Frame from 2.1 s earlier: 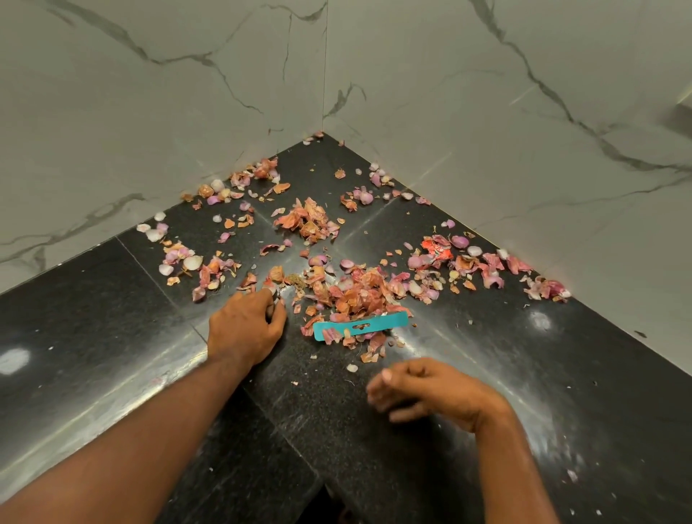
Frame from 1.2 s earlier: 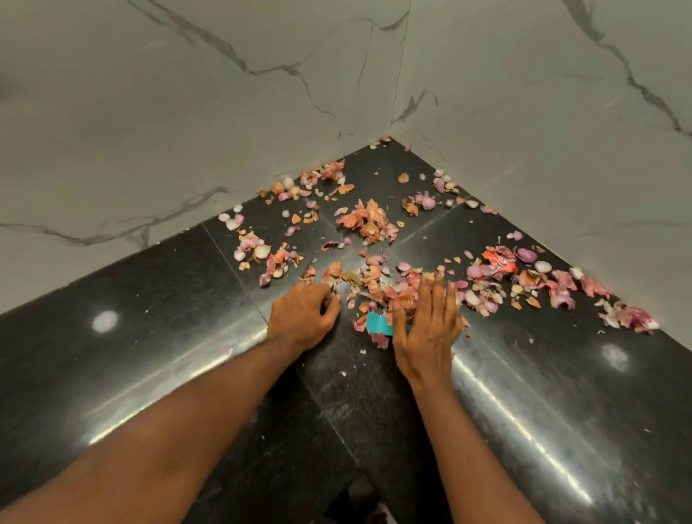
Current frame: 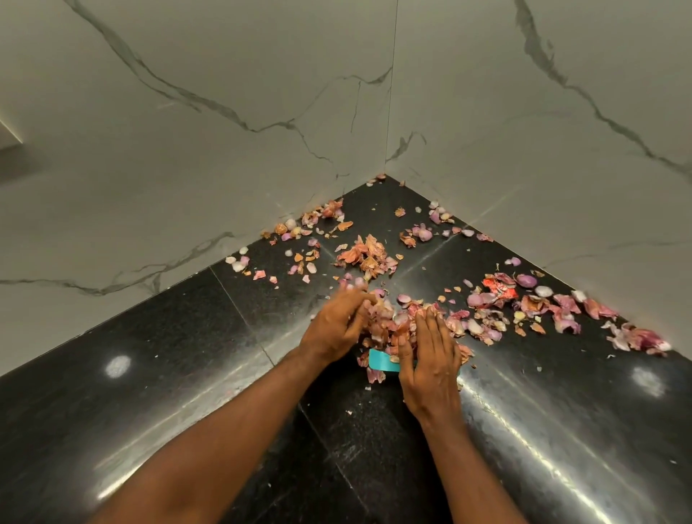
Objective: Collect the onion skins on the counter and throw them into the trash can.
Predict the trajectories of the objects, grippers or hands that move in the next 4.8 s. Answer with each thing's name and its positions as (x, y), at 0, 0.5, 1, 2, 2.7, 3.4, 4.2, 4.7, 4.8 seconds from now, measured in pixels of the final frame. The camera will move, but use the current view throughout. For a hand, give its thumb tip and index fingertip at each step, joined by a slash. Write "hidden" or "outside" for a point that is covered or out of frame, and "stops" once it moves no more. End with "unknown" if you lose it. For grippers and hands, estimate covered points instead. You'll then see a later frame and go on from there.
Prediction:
teal packaging strip: (387, 362) (388, 364) (394, 381) (409, 374) stops
pile of pink onion skins: (395, 324) (400, 321) (394, 334) (414, 332) stops
red wrapper scrap: (500, 287) (500, 287) (500, 287) (471, 287) (431, 309) stops
left hand: (367, 303)/(374, 293) (398, 318)/(372, 287) (361, 300)/(365, 285) (389, 306)/(380, 287) stops
right hand: (406, 340)/(421, 314) (406, 337)/(420, 313) (425, 356)/(428, 311) (481, 297)/(480, 280) (518, 312)/(548, 302) (513, 326)/(499, 314) (565, 320)/(549, 313) (592, 313)/(587, 303) (589, 309)/(606, 303)

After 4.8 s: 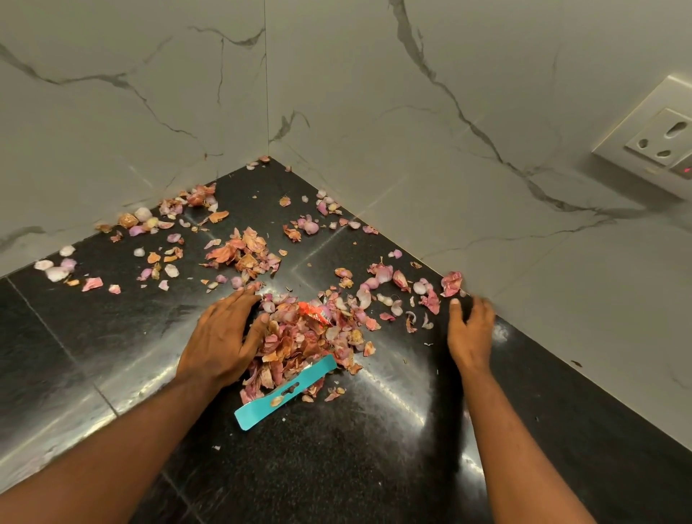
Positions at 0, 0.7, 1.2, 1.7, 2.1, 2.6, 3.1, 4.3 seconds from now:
right hand: (454, 300)/(467, 292) (366, 300)/(356, 284) (367, 309)/(375, 287) (390, 328)/(419, 310) (429, 342)/(455, 333) (372, 297)/(381, 278) (382, 256)/(375, 249) (399, 286)/(392, 284)

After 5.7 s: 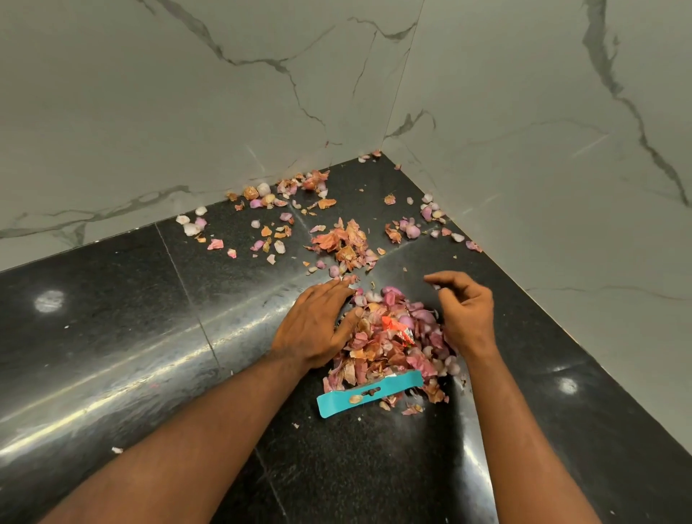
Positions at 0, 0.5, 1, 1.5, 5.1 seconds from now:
teal packaging strip: (370, 393) (370, 393) (370, 393) (360, 397) outside
pile of pink onion skins: (389, 345) (389, 345) (377, 350) (377, 348) outside
red wrapper scrap: (397, 327) (397, 327) (395, 334) (393, 336) outside
left hand: (359, 310)/(354, 285) (359, 310)/(354, 285) (358, 309)/(354, 288) (358, 314)/(359, 285) outside
right hand: (442, 291)/(429, 276) (445, 275)/(427, 273) (398, 307)/(382, 301) (428, 323)/(421, 305) unknown

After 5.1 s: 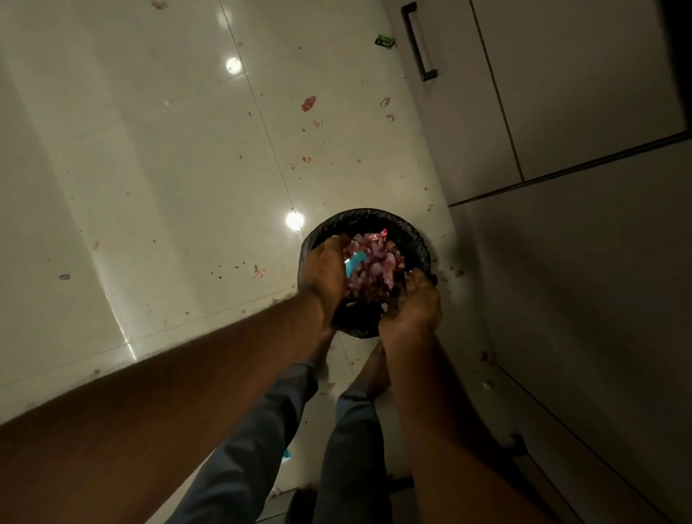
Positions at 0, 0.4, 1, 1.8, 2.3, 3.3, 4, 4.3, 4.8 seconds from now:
left hand: (344, 235)/(359, 240) (392, 300)/(387, 279) (369, 323)/(370, 312) outside unknown

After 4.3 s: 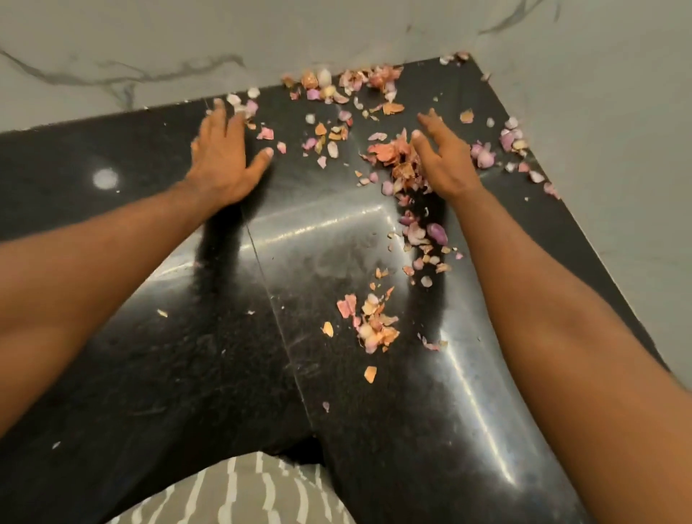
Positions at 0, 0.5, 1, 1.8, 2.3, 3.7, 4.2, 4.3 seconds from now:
pile of orange and pink onion skins: (398, 162) (396, 192) (387, 248) (377, 265) (377, 271) (372, 277) (372, 279) (366, 276)
left hand: (270, 154)/(240, 117) (343, 163)/(352, 155) (336, 191)/(338, 171) (335, 176)/(344, 173) (328, 181)/(340, 188) (309, 244)/(318, 261) stops
right hand: (413, 136)/(420, 119) (406, 183)/(391, 170) (424, 218)/(428, 196) (419, 273)/(447, 254) (343, 382)/(401, 331) (384, 375)/(423, 335) (405, 320)/(398, 303) (415, 313)/(419, 279)

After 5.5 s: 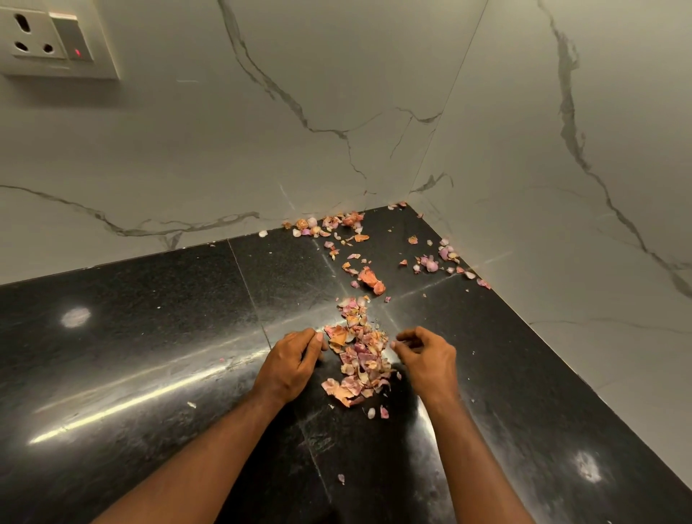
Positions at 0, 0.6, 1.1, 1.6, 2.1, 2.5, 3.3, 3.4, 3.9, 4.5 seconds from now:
pile of orange and pink onion skins: (357, 357) (357, 357) (363, 362) (356, 359) (363, 370) (360, 358) (351, 361) (349, 360) (351, 359) (360, 371)
left hand: (319, 335)/(324, 349) (362, 271)/(356, 262) (375, 304)/(383, 311) (363, 296)/(364, 287) (411, 328)/(400, 336) (341, 290)/(357, 295) (302, 289)/(323, 303) (301, 289)/(322, 304) (311, 293)/(326, 307) (371, 337)/(362, 306)
right hand: (396, 344)/(399, 337) (404, 339)/(403, 337) (404, 339)/(402, 338) (405, 340)/(401, 339) (423, 342)/(423, 339) (404, 339)/(410, 323) (381, 318)/(389, 298) (376, 328)/(367, 317) (392, 352)/(387, 334) (399, 346)/(408, 324)

